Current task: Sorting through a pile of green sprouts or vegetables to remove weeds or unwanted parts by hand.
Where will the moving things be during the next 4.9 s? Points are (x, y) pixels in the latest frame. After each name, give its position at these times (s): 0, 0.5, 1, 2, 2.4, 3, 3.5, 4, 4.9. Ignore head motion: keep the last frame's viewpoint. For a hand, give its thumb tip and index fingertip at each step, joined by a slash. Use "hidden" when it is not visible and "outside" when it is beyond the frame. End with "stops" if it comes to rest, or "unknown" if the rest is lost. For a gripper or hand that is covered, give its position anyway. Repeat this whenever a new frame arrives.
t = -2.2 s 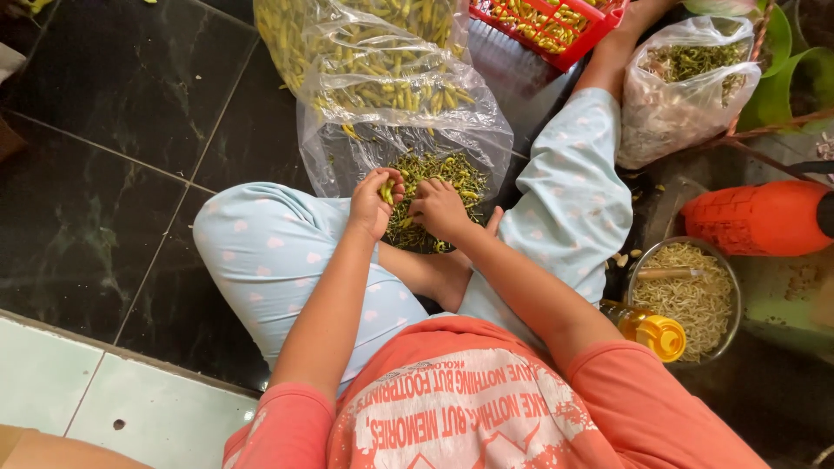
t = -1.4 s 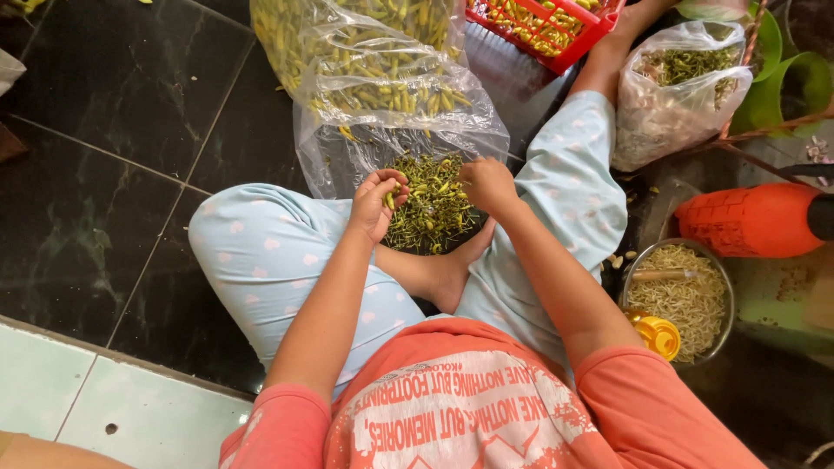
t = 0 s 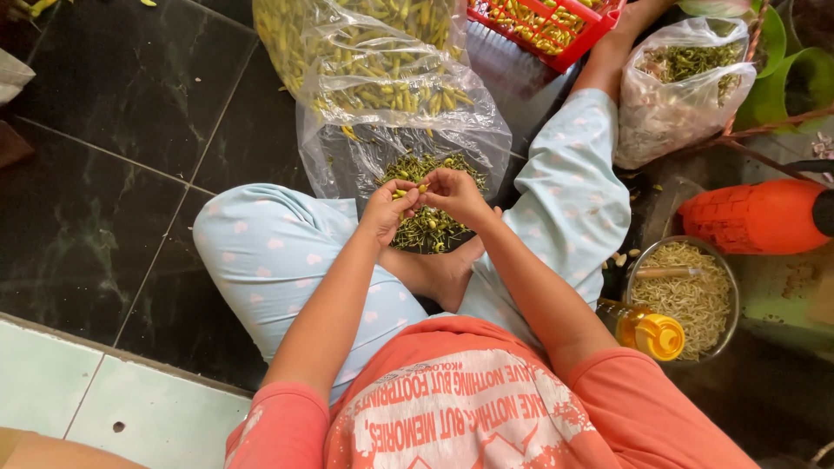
handful of green chilies: (400, 195) (401, 198) (396, 208) (395, 207) (403, 203) (412, 219) (408, 206) (399, 205) (409, 210)
left hand: (418, 190)/(416, 186) (429, 194)/(419, 187) (407, 180)/(411, 177) (407, 187)/(402, 184) (425, 196)/(424, 188) (427, 196)/(424, 199) (431, 207)/(427, 201) (403, 179)/(403, 185) (425, 195)/(423, 192)
right hand: (419, 199)/(419, 185) (426, 184)/(430, 185) (443, 231)/(437, 198) (446, 186)/(446, 178) (425, 201)/(424, 197) (431, 189)/(430, 189) (434, 189)/(435, 195) (419, 218)/(420, 211) (423, 196)/(427, 197)

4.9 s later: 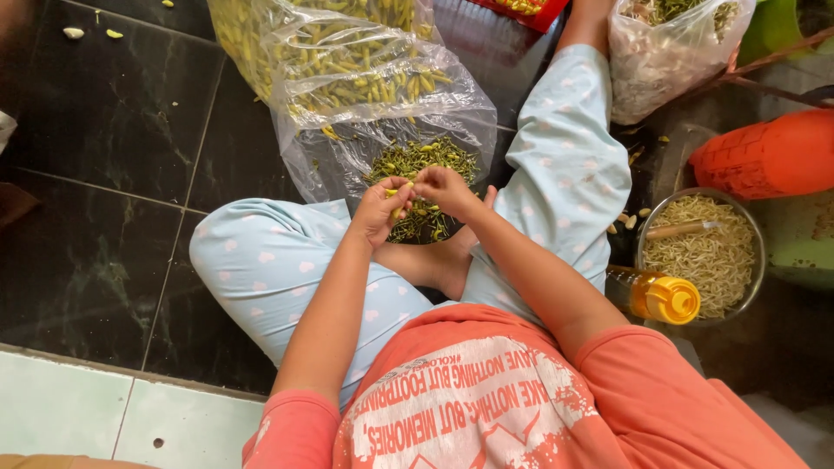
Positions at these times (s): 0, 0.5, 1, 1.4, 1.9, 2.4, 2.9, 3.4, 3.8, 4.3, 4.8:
handful of green chilies: (396, 203) (393, 203) (393, 207) (391, 201) (392, 195) (388, 197) (399, 202) (403, 201) (399, 196) (385, 177) (390, 174)
left hand: (410, 186)/(409, 183) (400, 179)/(399, 181) (402, 181)/(403, 182) (390, 173)/(398, 177) (405, 178)/(403, 175) (385, 168)/(393, 171) (408, 177)/(411, 180) (420, 191)/(420, 191) (397, 169)/(406, 172) (401, 167)/(400, 164) (400, 165)/(401, 163)
right hand: (409, 187)/(414, 186) (416, 183)/(417, 176) (425, 167)/(424, 164) (449, 168)/(447, 156) (407, 171)/(408, 175) (432, 205)/(439, 207) (413, 179)/(419, 175) (430, 179)/(429, 172) (420, 140)/(424, 141) (402, 163)/(403, 166) (407, 140)/(384, 148)

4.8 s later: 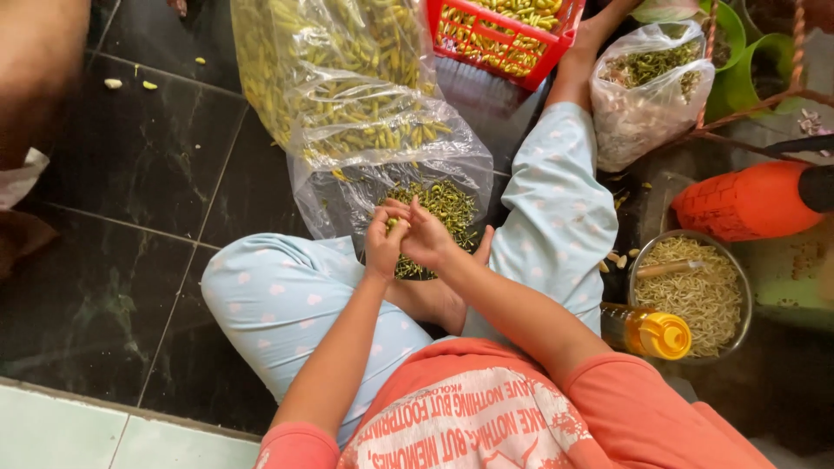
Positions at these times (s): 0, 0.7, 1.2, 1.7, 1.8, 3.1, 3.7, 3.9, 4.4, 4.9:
handful of green chilies: (394, 224) (461, 204) hidden hidden hidden hidden hidden hidden hidden hidden
handful of green chilies: hidden hidden hidden hidden hidden (400, 247) (385, 248) (380, 251) (389, 240) (383, 245)
left hand: (403, 216)/(404, 215) (388, 228)/(392, 225) (368, 234)/(371, 232) (371, 235)/(373, 231) (372, 234)/(376, 230) (427, 245)/(417, 235) (377, 230)/(385, 231) (376, 230)/(383, 233) (407, 230)/(405, 226) (397, 233)/(398, 230)
right hand: (410, 194)/(387, 200) (459, 184)/(459, 186) (441, 207)/(441, 194) (446, 225)/(440, 209) (451, 224)/(443, 207) (414, 245)/(426, 239) (419, 238)/(418, 235) (413, 233)/(416, 234) (410, 229)/(412, 229) (437, 205)/(438, 206)

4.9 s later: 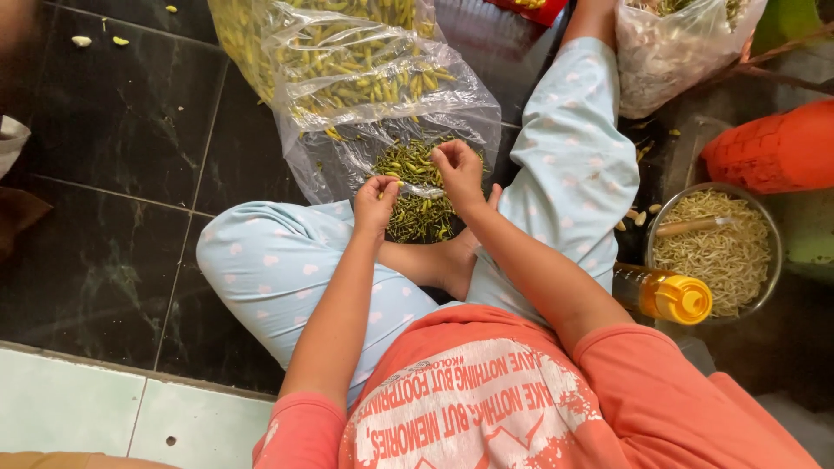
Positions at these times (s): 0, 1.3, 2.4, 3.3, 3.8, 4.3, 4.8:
left hand: (395, 182)/(396, 178) (382, 177)/(381, 181) (390, 178)/(384, 181) (407, 181)/(406, 176) (379, 179)/(379, 175) (371, 171)/(386, 162) (397, 178)/(400, 175)
right hand: (434, 150)/(435, 151) (427, 203)/(428, 194) (398, 196)/(401, 192) (411, 174)/(410, 182) (448, 179)/(441, 170) (450, 182)/(449, 169) (462, 162)/(458, 146)

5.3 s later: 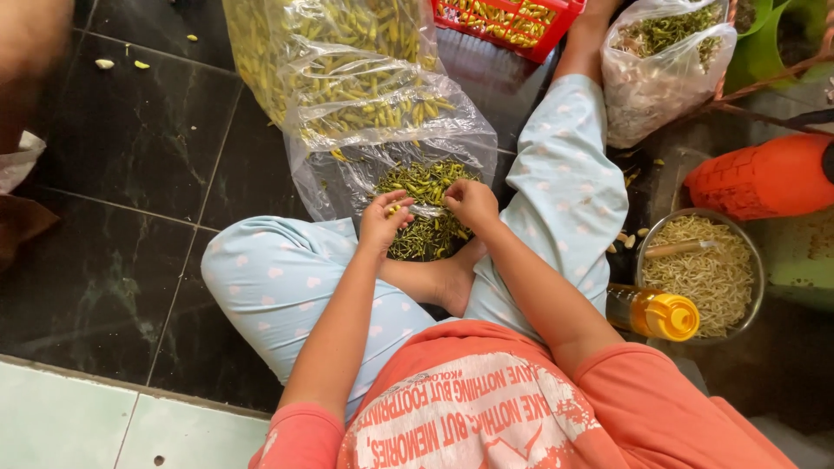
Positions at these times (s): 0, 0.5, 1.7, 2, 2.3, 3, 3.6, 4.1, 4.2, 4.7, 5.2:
left hand: (407, 210)/(402, 192) (397, 211)/(396, 200) (406, 207)/(402, 198) (409, 200)/(409, 197) (396, 197)/(398, 198) (411, 199)/(410, 200) (416, 206)/(413, 199) (402, 198)/(407, 196) (401, 194)/(403, 195) (423, 204)/(417, 198) (423, 205)/(422, 200)
right hand: (446, 198)/(445, 195) (444, 192)/(443, 190) (430, 194)/(435, 191) (411, 198)/(417, 208) (438, 195)/(438, 188) (423, 194)/(418, 190) (412, 202)/(414, 197) (460, 240)/(467, 229) (442, 228)/(446, 224) (421, 197)/(418, 193) (417, 194)/(426, 202)

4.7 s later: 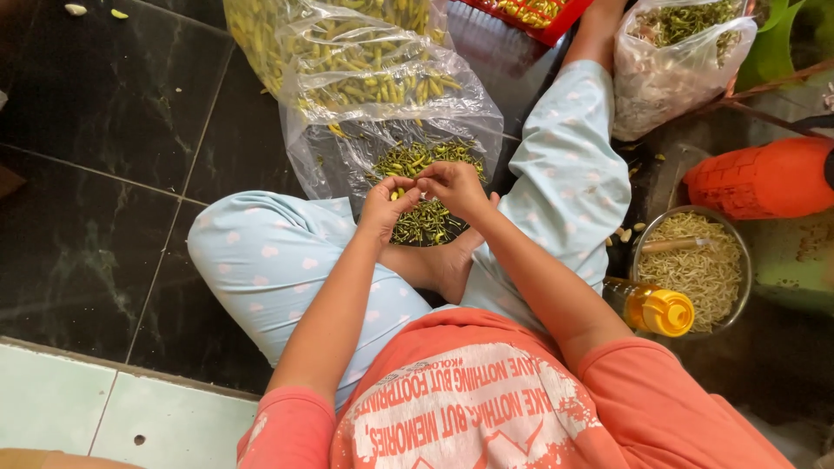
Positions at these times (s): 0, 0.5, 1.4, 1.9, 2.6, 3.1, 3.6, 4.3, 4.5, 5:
handful of green chilies: (395, 195) (398, 196) (389, 196) (395, 205) (392, 185) (367, 182) (376, 188) (359, 192) (364, 188) (376, 193)
left hand: (421, 188)/(414, 181) (421, 189)/(420, 184) (392, 177)/(394, 176) (406, 190)/(400, 189) (402, 174)/(403, 173) (359, 159)/(365, 167) (398, 180)/(391, 180) (354, 173)/(351, 173) (363, 171)/(361, 169) (377, 164)/(380, 171)
right hand: (420, 181)/(417, 177) (416, 177)/(424, 186) (426, 197)/(428, 195) (415, 206)/(412, 198) (410, 168)/(412, 170) (398, 195)/(403, 189) (398, 188)/(400, 188) (384, 181)/(389, 178) (386, 174)/(391, 173) (382, 169)/(385, 176)

